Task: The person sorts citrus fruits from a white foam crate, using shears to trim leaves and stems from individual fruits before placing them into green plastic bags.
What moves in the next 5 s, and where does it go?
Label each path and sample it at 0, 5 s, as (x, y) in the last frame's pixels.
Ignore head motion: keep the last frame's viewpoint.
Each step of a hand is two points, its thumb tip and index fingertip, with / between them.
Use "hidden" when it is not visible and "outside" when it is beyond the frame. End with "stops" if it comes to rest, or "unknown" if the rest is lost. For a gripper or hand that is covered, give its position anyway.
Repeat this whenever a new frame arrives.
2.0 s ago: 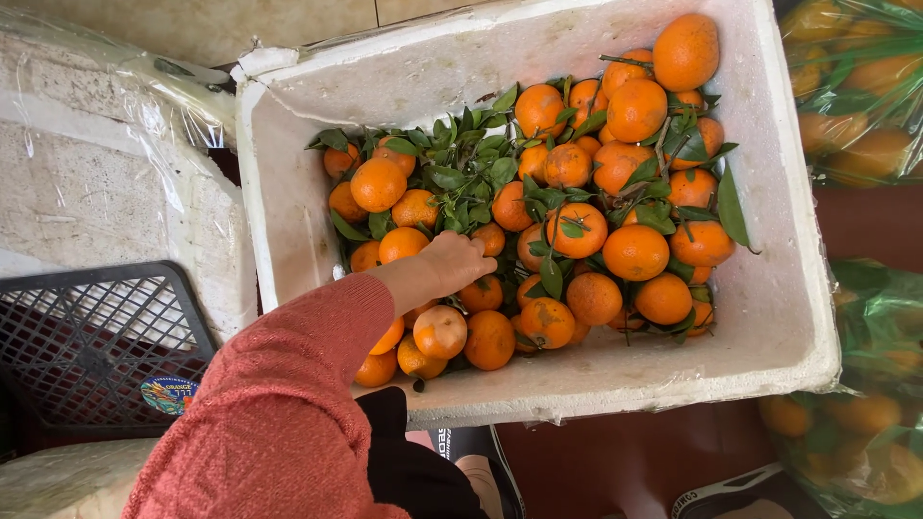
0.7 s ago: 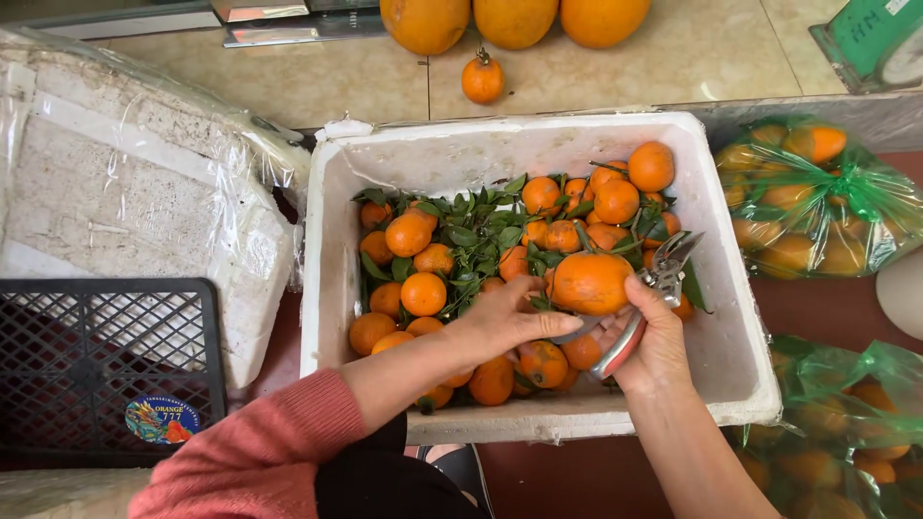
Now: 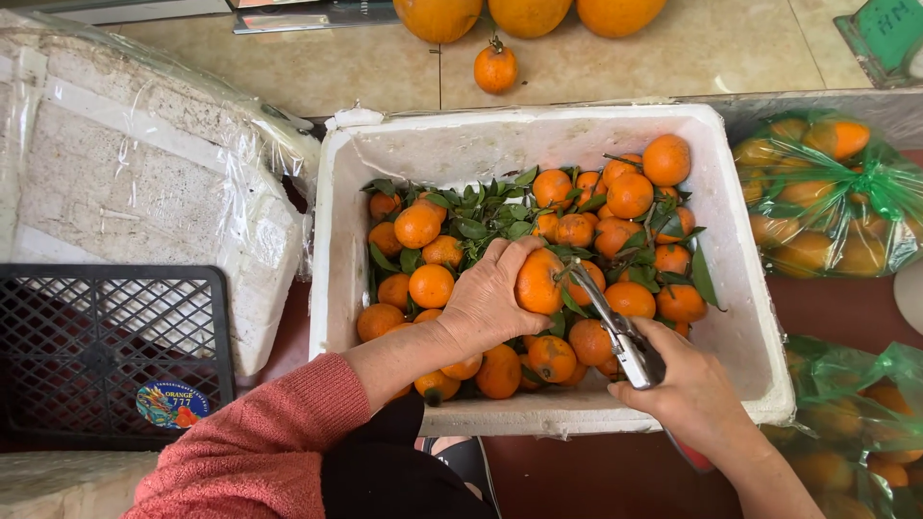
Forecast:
orange citrus fruit: (583, 281) (583, 262)
left hand: (549, 326)/(542, 245) (605, 262)/(599, 240)

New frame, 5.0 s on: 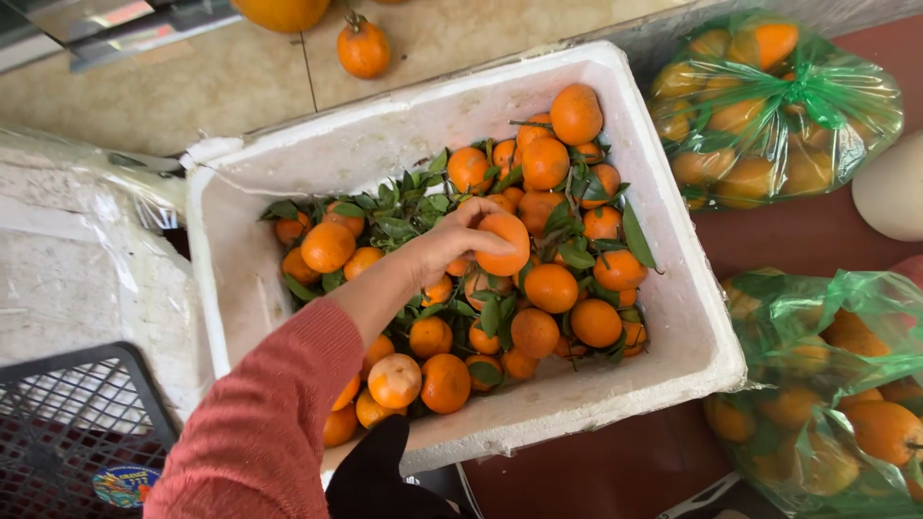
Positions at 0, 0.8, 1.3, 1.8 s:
orange citrus fruit: (502, 244) (532, 254) outside (886, 392)
left hand: (513, 247)/(511, 217) (517, 215)/(547, 243) outside (872, 432)/(901, 327)

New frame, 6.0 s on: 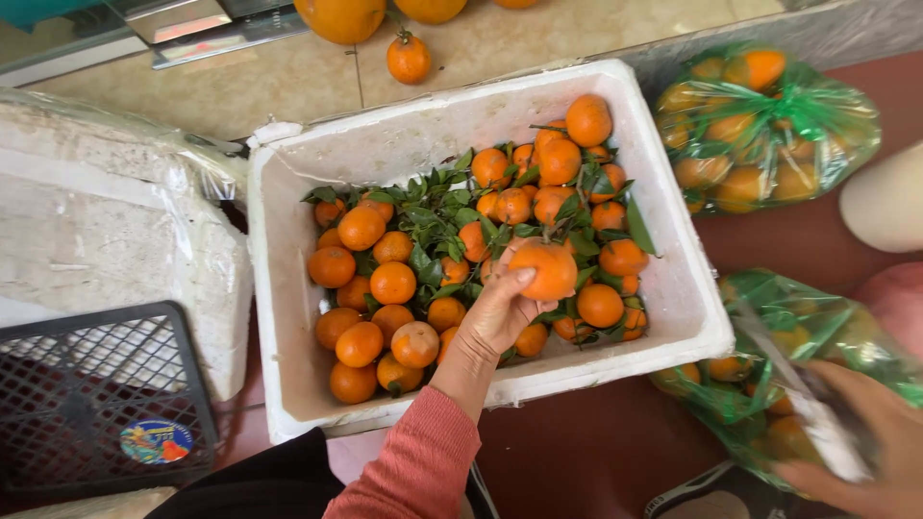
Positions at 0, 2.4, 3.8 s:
orange citrus fruit: (542, 270) (806, 392) hidden
open green plastic bag of citrus: (786, 375) (786, 375) (817, 371)
left hand: (533, 271)/(537, 243) (807, 371)/(802, 377) (813, 415)/(823, 359)

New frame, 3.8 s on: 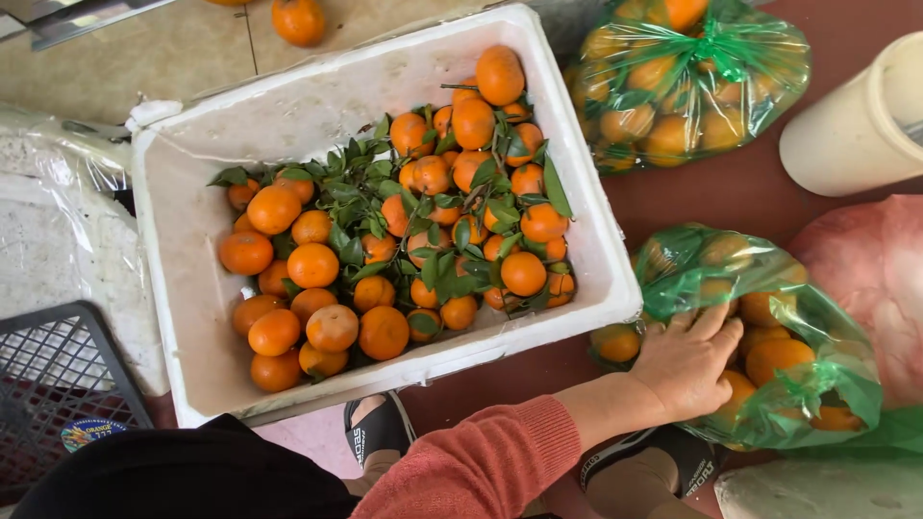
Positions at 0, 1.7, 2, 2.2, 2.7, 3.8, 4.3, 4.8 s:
pruning shears with red and silver handles: hidden hidden hidden hidden (739, 379) (578, 275) outside outside
orange citrus fruit: hidden (343, 190) (320, 214) (347, 214) (447, 230) (465, 259) (557, 275) (747, 377)
left hand: (728, 383)/(742, 325) (329, 176)/(348, 180) (289, 206)/(323, 206) (309, 214)/(354, 197) (410, 220)/(442, 205) (428, 221)/(464, 234) (523, 245)/(571, 272) (744, 354)/(728, 344)

